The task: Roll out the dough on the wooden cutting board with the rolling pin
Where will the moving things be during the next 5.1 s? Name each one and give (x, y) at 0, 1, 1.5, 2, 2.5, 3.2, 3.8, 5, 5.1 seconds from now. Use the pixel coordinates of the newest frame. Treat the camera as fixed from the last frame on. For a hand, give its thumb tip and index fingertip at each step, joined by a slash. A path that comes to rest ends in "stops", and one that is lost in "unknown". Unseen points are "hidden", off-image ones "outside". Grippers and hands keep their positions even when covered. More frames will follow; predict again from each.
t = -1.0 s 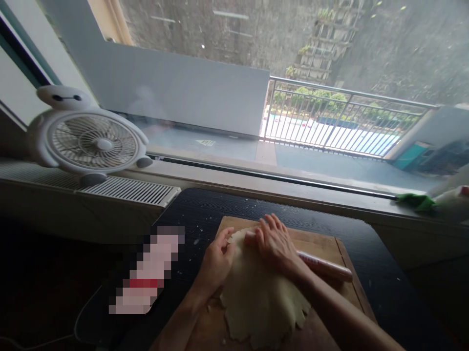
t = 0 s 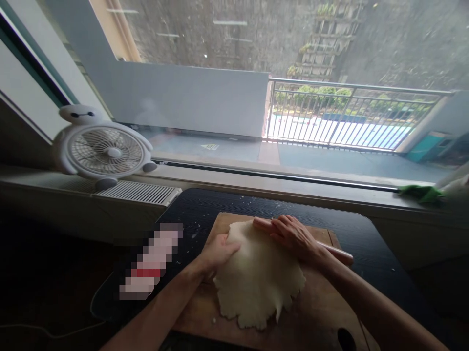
pale flat dough sheet: (259, 274) (251, 288) (251, 286) (254, 284) (258, 283) (259, 260) (261, 281) (261, 275) (259, 276)
copper-pink rolling pin: (302, 241) (297, 268) (295, 261) (293, 244) (297, 241) (330, 260) (296, 254) (288, 234) (289, 251)
left hand: (246, 244)/(247, 245) (233, 235)/(238, 233) (231, 237)/(231, 224) (230, 236)/(230, 224) (233, 231)/(234, 232) (243, 237)/(245, 240) (233, 251)/(232, 255) stops
right hand: (274, 234)/(275, 232) (252, 237)/(251, 231) (252, 230)/(253, 225) (255, 221)/(257, 218) (262, 211)/(263, 212) (301, 242)/(292, 228) (250, 230)/(250, 227) (249, 215)/(254, 213) (244, 222)/(244, 219)

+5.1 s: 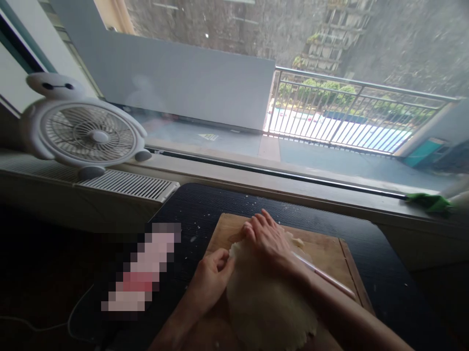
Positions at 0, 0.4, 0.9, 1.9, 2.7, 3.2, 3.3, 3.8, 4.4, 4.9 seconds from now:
pale flat dough sheet: (270, 292) (274, 291) (271, 273) (262, 288) (261, 288) (264, 285) (262, 287) (263, 292) (263, 287) (261, 286)
copper-pink rolling pin: (301, 262) (308, 250) (354, 272) (308, 254) (305, 259) (304, 245) (303, 242) (299, 253) (307, 251) (314, 255)
left hand: (238, 259)/(236, 266) (245, 233)/(244, 238) (266, 230)/(262, 236) (237, 243)/(237, 238) (236, 243)/(238, 240) stops
right hand: (251, 225)/(250, 221) (273, 224)/(269, 216) (322, 251)/(316, 241) (258, 225)/(259, 217) (253, 229)/(252, 221) (254, 215)/(260, 201) (255, 211)/(261, 199) (248, 215)/(253, 201) (264, 227)/(267, 216) (284, 254)/(284, 262)

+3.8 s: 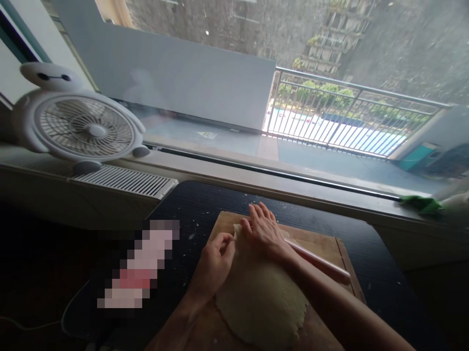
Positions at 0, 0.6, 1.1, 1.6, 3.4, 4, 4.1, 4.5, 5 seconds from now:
pale flat dough sheet: (262, 288) (261, 283) (260, 282) (258, 285) (270, 258) (265, 271) (260, 272) stops
copper-pink rolling pin: (297, 251) (305, 248) (312, 253) (317, 278) (349, 271) (307, 261) (307, 259) (301, 263) (297, 259)
left hand: (236, 240)/(237, 240) (235, 240)/(237, 239) (235, 241)/(237, 240) (235, 241)/(237, 241) (259, 236)/(257, 233) (242, 253)/(241, 254) (239, 257)/(238, 252) (232, 256)/(220, 231) (230, 257)/(221, 233)
right hand: (247, 212)/(252, 199) (263, 224)/(266, 214) (283, 251)/(282, 259) (257, 236)/(259, 222) (325, 255)/(318, 241) (279, 259)/(277, 253) (263, 243)/(264, 237) (249, 245)/(250, 227) (245, 235)/(246, 218)

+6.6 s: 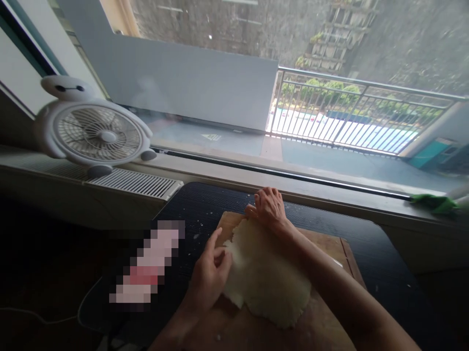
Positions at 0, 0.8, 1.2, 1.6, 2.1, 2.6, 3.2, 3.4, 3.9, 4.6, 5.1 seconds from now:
pale flat dough sheet: (267, 273) (265, 286) (263, 286) (264, 283) (264, 282) (263, 285) (283, 267) (279, 272) (276, 269) stops
copper-pink rolling pin: (297, 239) (319, 261) (314, 255) (311, 253) (308, 248) (313, 256) (342, 274) (338, 287) (321, 265) (309, 268) (308, 255)
left hand: (231, 250)/(222, 229) (238, 256)/(237, 244) (233, 259)/(228, 236) (234, 260)/(229, 237) (234, 259)/(229, 237) (233, 239)/(222, 221) (264, 243)/(261, 247) (247, 258)/(248, 251) (240, 259)/(236, 235) stops
right hand: (253, 202)/(257, 200) (270, 229)/(270, 229) (267, 223)/(268, 210) (265, 221)/(264, 209) (265, 213)/(266, 203) (270, 207)/(269, 208) (321, 268)/(320, 264) (287, 255)/(285, 247) (265, 231)/(267, 216) (255, 227)/(257, 213) (254, 216)/(258, 204)

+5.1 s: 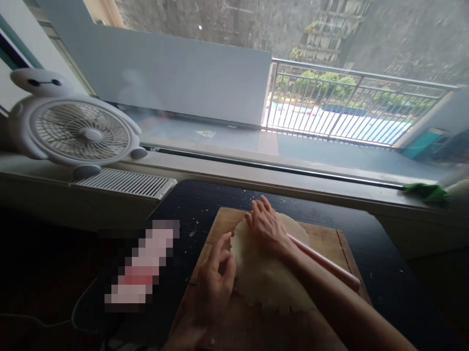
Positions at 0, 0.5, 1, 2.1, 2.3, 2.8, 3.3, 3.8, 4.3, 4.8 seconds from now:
pale flat dough sheet: (270, 265) (273, 269) (269, 277) (268, 274) (269, 274) (270, 275) (271, 274) (277, 275) (273, 275) (272, 271)
copper-pink rolling pin: (303, 249) (313, 253) (304, 245) (302, 250) (300, 232) (298, 228) (302, 231) (369, 266) (328, 280) (319, 270)
left hand: (235, 260)/(230, 237) (242, 238)/(243, 218) (236, 255)/(233, 238) (238, 257)/(235, 240) (238, 257)/(235, 240) (239, 257)/(235, 239) (238, 253)/(232, 234) (272, 227)/(264, 228) (243, 260)/(242, 248) (238, 260)/(230, 236)
right hand: (248, 214)/(252, 201) (268, 238)/(270, 244) (258, 222)/(257, 217) (252, 243)/(252, 225) (256, 204)/(258, 195) (253, 204)/(256, 197) (259, 197)/(259, 196) (320, 225)/(317, 231) (274, 237)/(274, 238) (262, 226)/(262, 220)

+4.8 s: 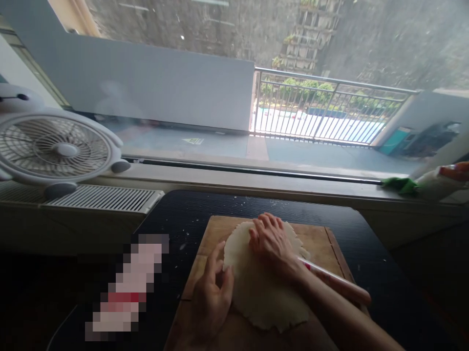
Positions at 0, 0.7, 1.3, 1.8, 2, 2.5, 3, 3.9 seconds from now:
copper-pink rolling pin: (311, 269) (301, 271) (302, 254) (302, 259) (298, 247) (297, 253) (300, 257) (302, 263)
left hand: (231, 269)/(222, 245) (230, 269)/(223, 246) (231, 269)/(223, 248) (230, 270)/(223, 248) (231, 269)/(225, 247) (231, 268)/(226, 249) (228, 265)/(226, 244) (283, 241)/(283, 226)
right hand: (254, 231)/(254, 225) (241, 233)/(245, 222) (262, 251)/(263, 258) (259, 260)/(254, 243) (255, 241)/(253, 225) (251, 264)/(248, 240) (258, 245)/(250, 244) (324, 260)/(315, 255)

